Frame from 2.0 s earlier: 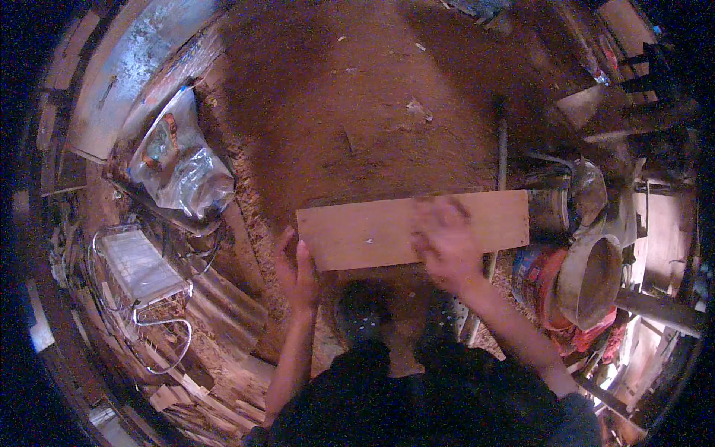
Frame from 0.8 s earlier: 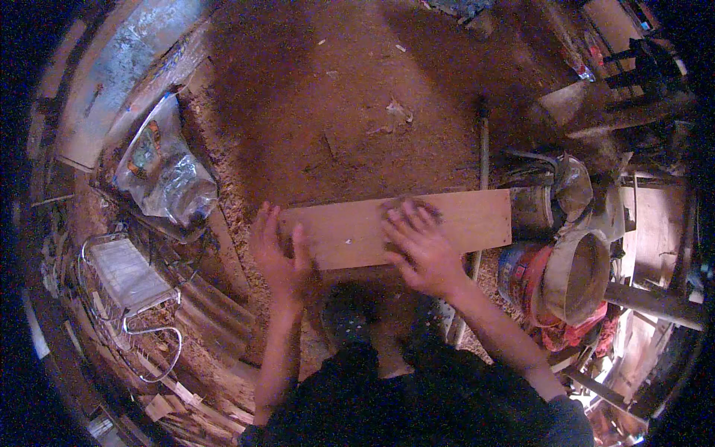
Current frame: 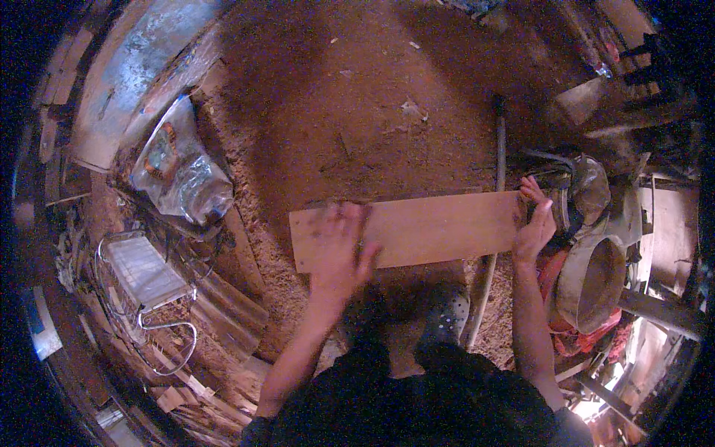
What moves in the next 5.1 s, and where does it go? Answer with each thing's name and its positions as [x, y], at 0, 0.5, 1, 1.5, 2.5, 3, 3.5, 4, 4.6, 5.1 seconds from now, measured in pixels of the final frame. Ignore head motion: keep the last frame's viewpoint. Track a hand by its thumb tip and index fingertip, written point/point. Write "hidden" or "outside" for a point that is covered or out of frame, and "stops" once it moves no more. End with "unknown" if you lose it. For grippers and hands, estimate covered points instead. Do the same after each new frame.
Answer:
folded piece of sandpaper: [335, 215] [282, 215] [286, 237] [292, 218] hidden hidden [325, 233] [405, 230] [528, 207] [530, 218]
left hand: [370, 243]/[353, 210] [283, 234]/[290, 228] [289, 233]/[303, 227] [294, 227]/[302, 221] [306, 252]/[313, 247] [298, 222]/[307, 221] [322, 264]/[320, 246] [350, 245]/[346, 226] [295, 206]/[295, 202] [298, 206]/[297, 210]
right hand: [550, 200]/[523, 192] [548, 196]/[521, 190] [549, 197]/[521, 190] [549, 196]/[521, 191] [546, 195]/[520, 190] [547, 194]/[519, 190] [544, 198]/[519, 192] [391, 266]/[394, 231] [517, 212]/[519, 205] [545, 212]/[524, 203]

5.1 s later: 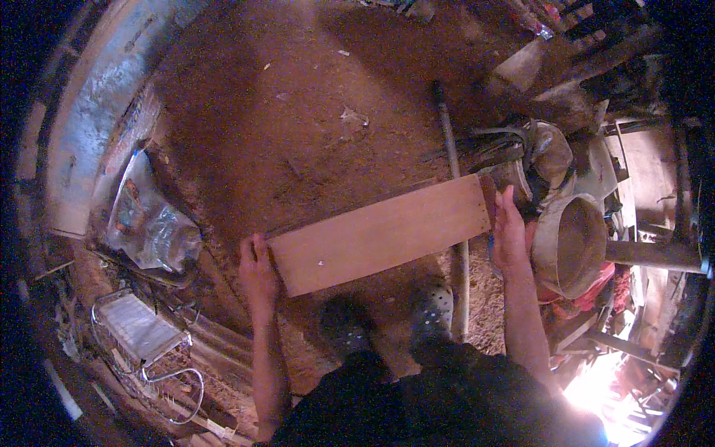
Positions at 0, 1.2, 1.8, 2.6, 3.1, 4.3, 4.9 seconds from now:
rectangular wooden box frame: [377, 236] [374, 235] [375, 235] [374, 235] [368, 233] [356, 240] [355, 243]
folded piece of sandpaper: [490, 197] [482, 188] [302, 230] [485, 182] hidden hidden [388, 216]
left hand: [258, 237]/[260, 240] [261, 235]/[260, 239] [257, 240]/[261, 241] [252, 245]/[261, 237] [232, 280]/[251, 251] [238, 263]/[249, 251] [241, 263]/[238, 248]
right hand: [504, 187]/[482, 184] [476, 196]/[480, 189] [296, 250]/[298, 238] [483, 190]/[479, 189] [492, 202]/[473, 210] [478, 202]/[454, 205] [378, 261]/[372, 230]

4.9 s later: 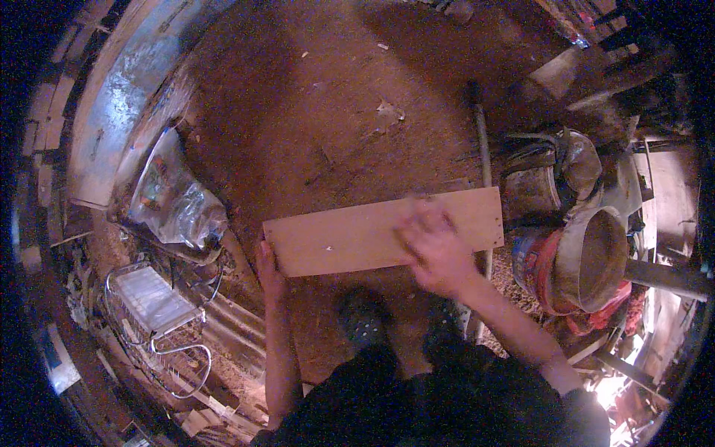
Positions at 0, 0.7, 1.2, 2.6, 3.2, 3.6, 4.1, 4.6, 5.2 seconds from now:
rectangular wooden box frame: [383, 235] [392, 235] [384, 204] stops
folded piece of sandpaper: [418, 211] [457, 191] [405, 227] [313, 254] [394, 232] [458, 209] [454, 214] [437, 211] [310, 250]
left hand: [266, 245]/[264, 230] [280, 246]/[276, 229] [257, 188]/[276, 185] [232, 201]/[272, 189] [232, 199]/[271, 187] [232, 189]/[271, 182] [231, 194]/[271, 186] [234, 192]/[272, 187] [234, 198]/[272, 190]
right hand: [404, 255]/[401, 224] [448, 222]/[447, 197] [397, 261]/[397, 248] [303, 266]/[298, 237] [379, 238]/[398, 229] [426, 223]/[451, 228] [431, 229]/[448, 227] [424, 232]/[442, 235] [304, 264]/[307, 237]

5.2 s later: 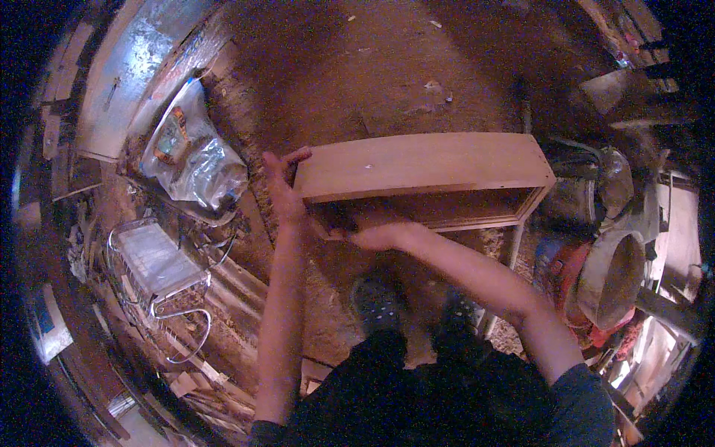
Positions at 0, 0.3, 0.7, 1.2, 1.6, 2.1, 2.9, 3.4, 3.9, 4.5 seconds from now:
rectangular wooden box frame: [422, 183] [423, 185] [424, 185] [423, 184] [423, 185] [424, 203] [427, 224] stops
folded piece of sandpaper: [338, 223] [349, 220] [340, 224] [463, 224] [547, 217] [444, 184] [544, 196] hidden hidden hidden
left hand: [261, 158]/[304, 154] [270, 161]/[307, 158] [271, 163]/[308, 158] [267, 156]/[307, 153] [268, 165]/[305, 160] [286, 213]/[303, 191] [281, 238]/[300, 214] [288, 224]/[295, 209] [289, 222]/[298, 208] [297, 201]/[311, 201]
right hand: [331, 238]/[336, 208] [337, 260]/[346, 238] [343, 231]/[339, 206] [454, 225]/[460, 222] [552, 244]/[547, 213] [419, 235]/[422, 193] [520, 224]/[530, 194] [551, 204]/[530, 200] [548, 207]/[525, 207] [542, 192]/[525, 199]

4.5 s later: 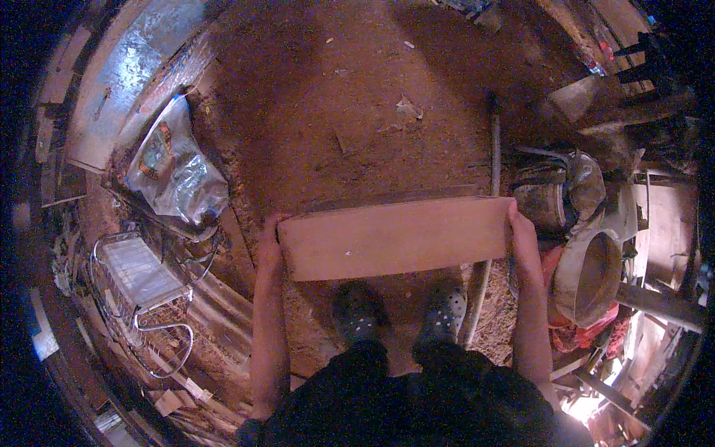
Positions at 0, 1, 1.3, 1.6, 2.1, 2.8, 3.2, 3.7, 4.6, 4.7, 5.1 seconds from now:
rectangular wooden box frame: [397, 238] [397, 253] [396, 255] [401, 256] [399, 215] stops
folded piece of sandpaper: hidden hidden hidden hidden hidden [500, 180] [416, 166] [446, 163] [304, 200] [318, 205] [379, 187]
left hand: [275, 217]/[288, 218] [304, 251]/[285, 258] [308, 259]/[283, 261] [307, 262]/[284, 261] [307, 242]/[287, 237] [305, 216]/[290, 213] [303, 218]/[295, 217] [305, 221]/[295, 219] [296, 223]/[302, 219] stops
right hand: [511, 200]/[496, 209] [494, 222]/[512, 234] [493, 232]/[512, 233] [498, 247]/[514, 242] [498, 214]/[510, 206] [498, 194]/[505, 178] [409, 184]/[407, 159] [440, 184]/[439, 160] [320, 216]/[299, 199] [335, 216]/[318, 197] [383, 211]/[374, 188]

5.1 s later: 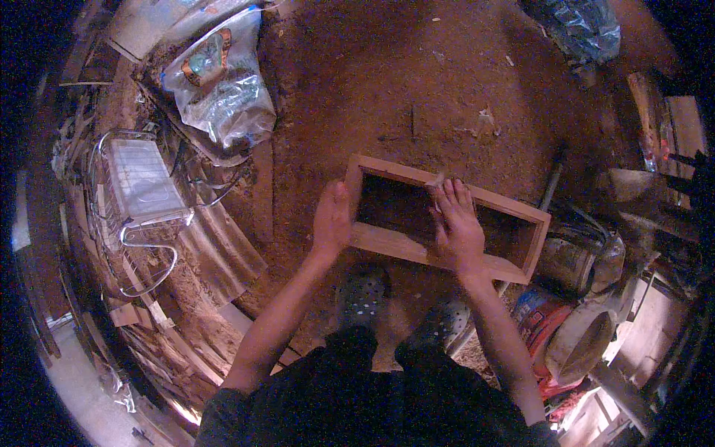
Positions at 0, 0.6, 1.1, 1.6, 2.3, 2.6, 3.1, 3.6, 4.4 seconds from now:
folded piece of sandpaper: [442, 186] [344, 157] [365, 165] [347, 245] [527, 242] [544, 219] [535, 256] [533, 242] [493, 196]
left hand: [341, 188]/[341, 187] [344, 192]/[341, 182] [286, 195]/[309, 192] [310, 174]/[309, 165] [353, 164]/[329, 152] [349, 166]/[330, 153] stops
right hand: [436, 210]/[437, 185] [339, 181]/[336, 159] [364, 188]/[361, 163] [359, 267]/[344, 242] [516, 258]/[530, 243] [533, 231]/[543, 215] [519, 267]/[534, 252] [519, 254]/[531, 238] [477, 218]/[488, 191]

